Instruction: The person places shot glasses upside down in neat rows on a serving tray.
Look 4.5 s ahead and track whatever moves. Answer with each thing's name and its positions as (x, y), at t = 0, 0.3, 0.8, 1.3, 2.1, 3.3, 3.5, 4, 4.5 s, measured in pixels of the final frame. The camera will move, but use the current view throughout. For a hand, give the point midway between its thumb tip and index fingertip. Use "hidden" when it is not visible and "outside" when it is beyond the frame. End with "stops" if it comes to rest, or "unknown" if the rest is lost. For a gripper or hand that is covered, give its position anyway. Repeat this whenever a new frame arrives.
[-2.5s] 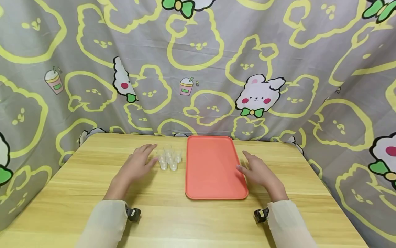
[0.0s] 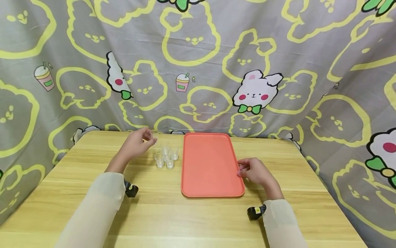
clear shot glass: (150, 136) (160, 130) (180, 125) (199, 124) (210, 135) (218, 144) (220, 144) (222, 146) (223, 147)
left hand: (153, 138) (161, 132) (181, 126) (201, 127) (214, 137) (221, 147) (224, 148) (225, 148) (218, 139)

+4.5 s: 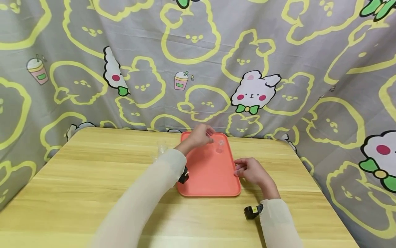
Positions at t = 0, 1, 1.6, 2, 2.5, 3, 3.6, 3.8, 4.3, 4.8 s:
clear shot glass: (156, 159) (156, 159) (156, 159) (156, 159) (155, 160) (155, 159) (148, 149) (148, 143) (162, 130) (182, 128)
left hand: (215, 138) (184, 146) (159, 154) (154, 156) (155, 162) (156, 164) (149, 153) (151, 146) (164, 133) (183, 129)

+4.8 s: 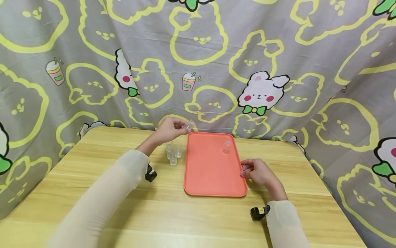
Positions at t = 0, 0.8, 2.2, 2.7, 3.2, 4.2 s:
clear shot glass: (189, 128) (207, 129) (216, 140) (216, 143) (218, 145) (219, 147)
left hand: (189, 129) (206, 129) (219, 140) (218, 145) (221, 145) (216, 140)

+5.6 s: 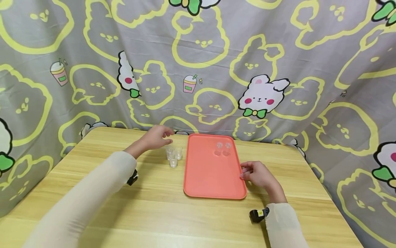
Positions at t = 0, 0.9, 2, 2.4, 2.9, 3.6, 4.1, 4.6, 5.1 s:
clear shot glass: (168, 149) (168, 149) (168, 147) (166, 141) (169, 135) (179, 132) (192, 133) (200, 134) (204, 135)
left hand: (172, 139) (163, 142) (169, 147) (169, 142) (170, 137) (180, 134) (190, 135) (200, 136) (205, 137)

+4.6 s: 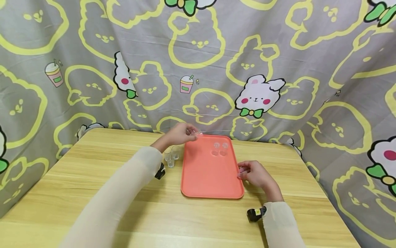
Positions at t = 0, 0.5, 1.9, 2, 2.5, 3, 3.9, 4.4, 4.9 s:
clear shot glass: (197, 134) (201, 135) (205, 146) (205, 146) stops
left hand: (197, 136) (202, 137) (207, 146) (208, 146) (210, 147) (210, 144) (193, 142) (176, 144) (164, 149)

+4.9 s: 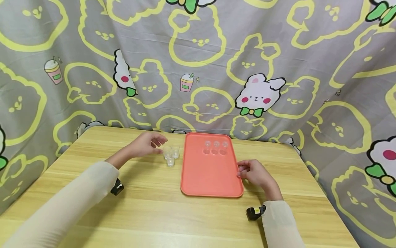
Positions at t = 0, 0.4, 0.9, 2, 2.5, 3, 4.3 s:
clear shot glass: (167, 154) (167, 154) (167, 153) (165, 149) (164, 140) (172, 131) (214, 133)
left hand: (164, 147) (164, 151) (166, 152) (164, 151) (165, 142) (173, 133) (215, 135)

